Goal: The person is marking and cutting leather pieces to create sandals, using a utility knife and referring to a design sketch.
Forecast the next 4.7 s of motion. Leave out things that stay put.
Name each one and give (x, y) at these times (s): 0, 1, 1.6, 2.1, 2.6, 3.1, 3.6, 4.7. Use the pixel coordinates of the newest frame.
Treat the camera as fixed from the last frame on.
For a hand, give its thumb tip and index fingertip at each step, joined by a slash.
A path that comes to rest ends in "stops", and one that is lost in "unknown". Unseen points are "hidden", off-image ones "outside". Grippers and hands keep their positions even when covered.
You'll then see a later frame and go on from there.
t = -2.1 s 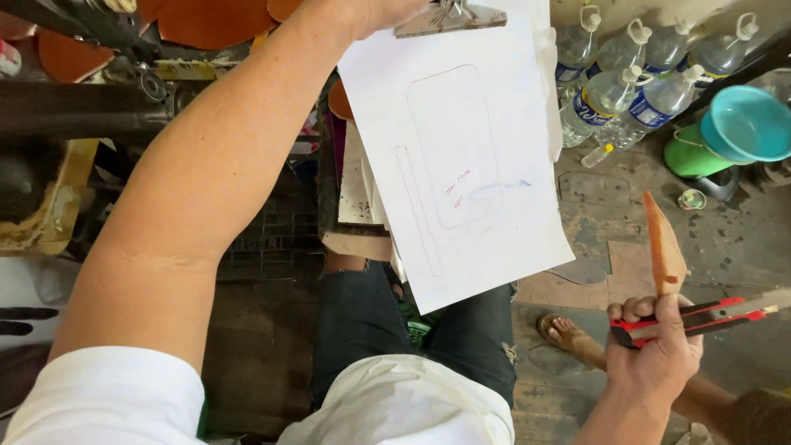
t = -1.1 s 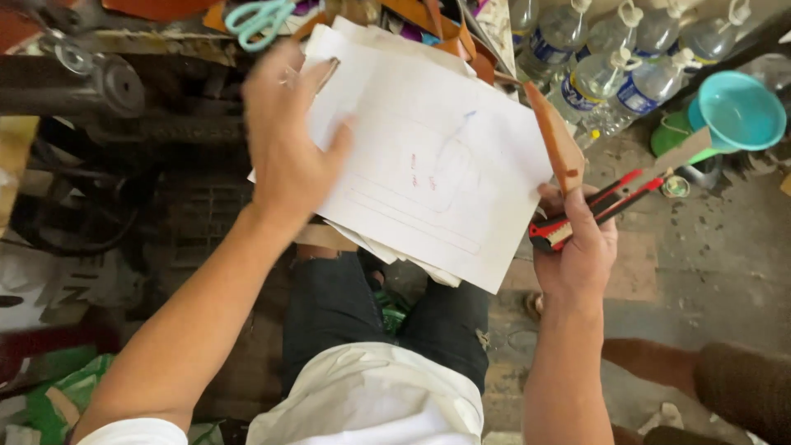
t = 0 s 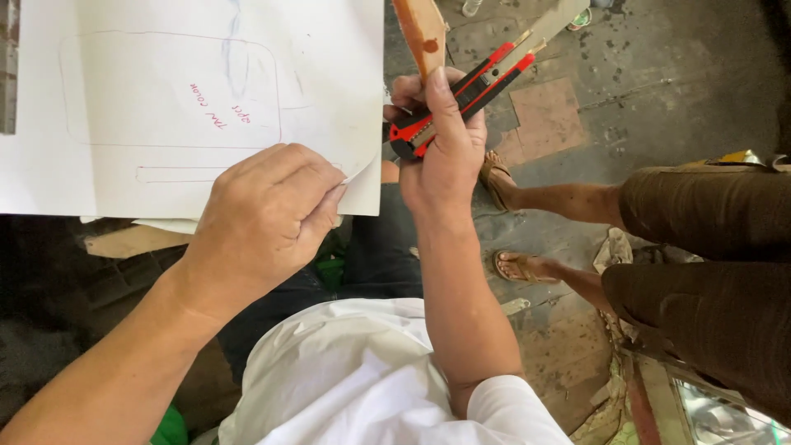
clipboard with sketch papers: (185, 99) outside outside outside outside outside outside outside
red and black utility knife: (476, 89) (471, 71) (443, 39) (442, 40) (471, 52) (467, 59) (467, 66) (494, 67)
tapered tan leather piece: (421, 31) outside (320, 66) (318, 63) (348, 51) (342, 56) (347, 58) (380, 47)
right hand: (438, 78)/(442, 83) (425, 59)/(435, 48) (387, 73)/(393, 83) (377, 62)/(389, 67) (416, 68)/(426, 68) (413, 74)/(425, 73) (411, 76)/(417, 80) (447, 73)/(455, 71)

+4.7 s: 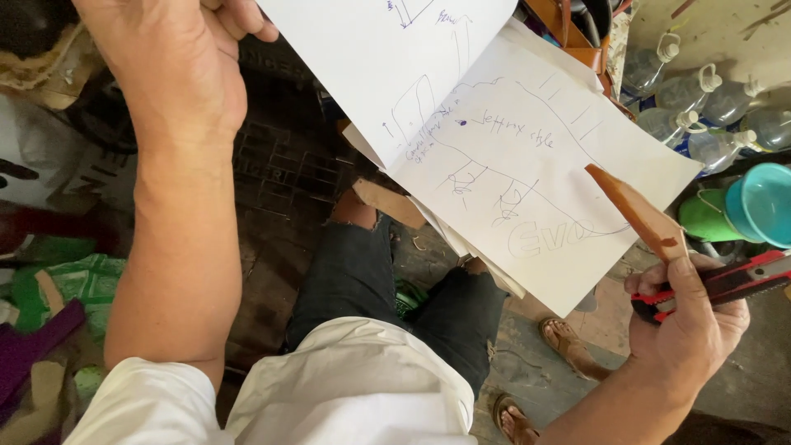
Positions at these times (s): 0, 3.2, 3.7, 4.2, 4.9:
clipboard with sketch papers: (476, 130) hidden hidden (459, 133) (459, 126)
red and black utility knife: (723, 283) (707, 290) (707, 286) (706, 284) (716, 282)

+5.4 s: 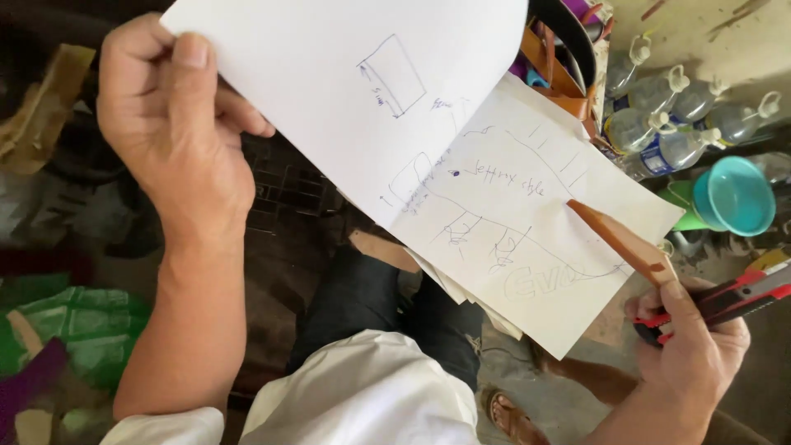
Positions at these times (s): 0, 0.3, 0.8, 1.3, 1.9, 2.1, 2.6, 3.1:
clipboard with sketch papers: (470, 179) (507, 167) (530, 185) (538, 202) (694, 254) (701, 249) (531, 206) (535, 200)
red and black utility knife: (723, 302) (738, 315) (788, 369) outside outside outside (737, 315) (702, 277)
tapered tan leather piece: (622, 241) (633, 253) (691, 284) (697, 298) (700, 307) (699, 302) (671, 238) (621, 217)
left hand: (193, 44)/(197, 45) (237, 56)/(238, 65) (291, 91)/(316, 157) (342, 137)/(345, 198) (517, 222)/(485, 204) (536, 272)/(530, 249) (420, 167)/(382, 107) (401, 158)/(395, 137)
right hand: (670, 280)/(676, 289) (684, 297)/(689, 303) (737, 332)/(745, 347) (743, 353)/(744, 359) (744, 363)/(748, 367) (744, 361)/(748, 364) (708, 295)/(717, 299) (662, 263)/(665, 262)

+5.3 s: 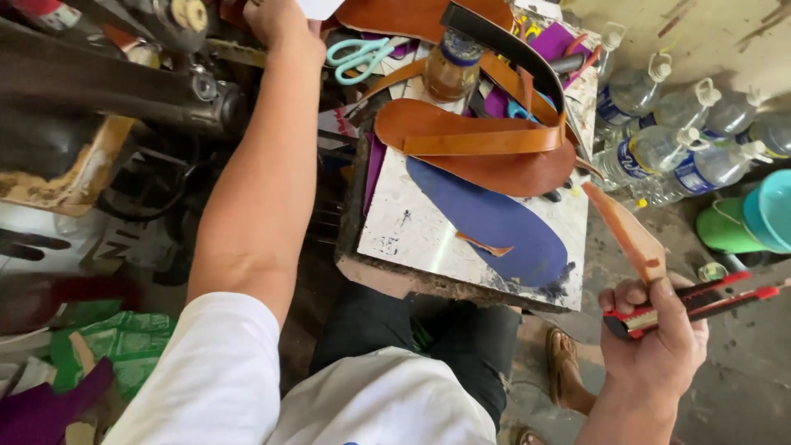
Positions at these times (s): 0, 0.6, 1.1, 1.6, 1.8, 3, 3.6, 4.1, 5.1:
red and black utility knife: (692, 304) (662, 288) (643, 259) (657, 269) (644, 273) (669, 75) (489, 443) outside (491, 220)
tapered tan leather piece: (627, 231) (567, 247) (542, 226) (563, 228) (550, 233) (421, 226) (405, 230) (405, 230) hidden
brown leather sandal with straps: (476, 146) (476, 146) (476, 146) (476, 146) (476, 146) (511, 128) (447, 324) (402, 442) (390, 251)
small thin leather scrap: (484, 245) (484, 245) (484, 245) (488, 212) (476, 213) stops
right hand: (663, 288)/(665, 287) (609, 287)/(614, 290) (589, 263)/(595, 264) (604, 271)/(609, 268) (591, 275)/(599, 273) (603, 99)/(638, 80) (450, 403)/(464, 409) outside (455, 255)/(442, 245)

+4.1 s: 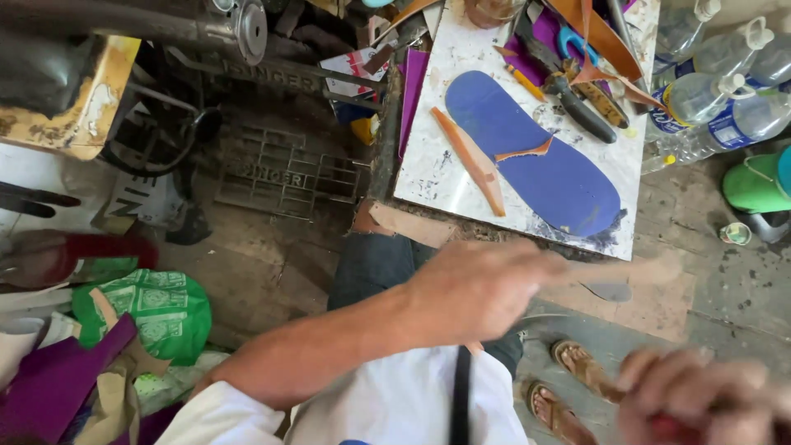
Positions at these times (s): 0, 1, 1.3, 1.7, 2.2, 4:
red and black utility knife: (674, 429) (552, 154) (563, 223) (452, 298) (482, 268) (665, 134)
brown leather sandal with straps: (463, 383) (440, 187) (453, 166) (455, 165) (444, 175) (429, 179)
left hand: (528, 279)/(586, 263) (434, 168)/(396, 94) (425, 167)/(440, 128) (433, 162)/(431, 140) (430, 161)/(438, 141) (448, 190)/(437, 147)
right hand: (671, 411)/(658, 396) (509, 193)/(491, 184) (503, 250)/(501, 260) (440, 318)/(434, 314) (482, 294)/(473, 295) (717, 173)/(708, 156)

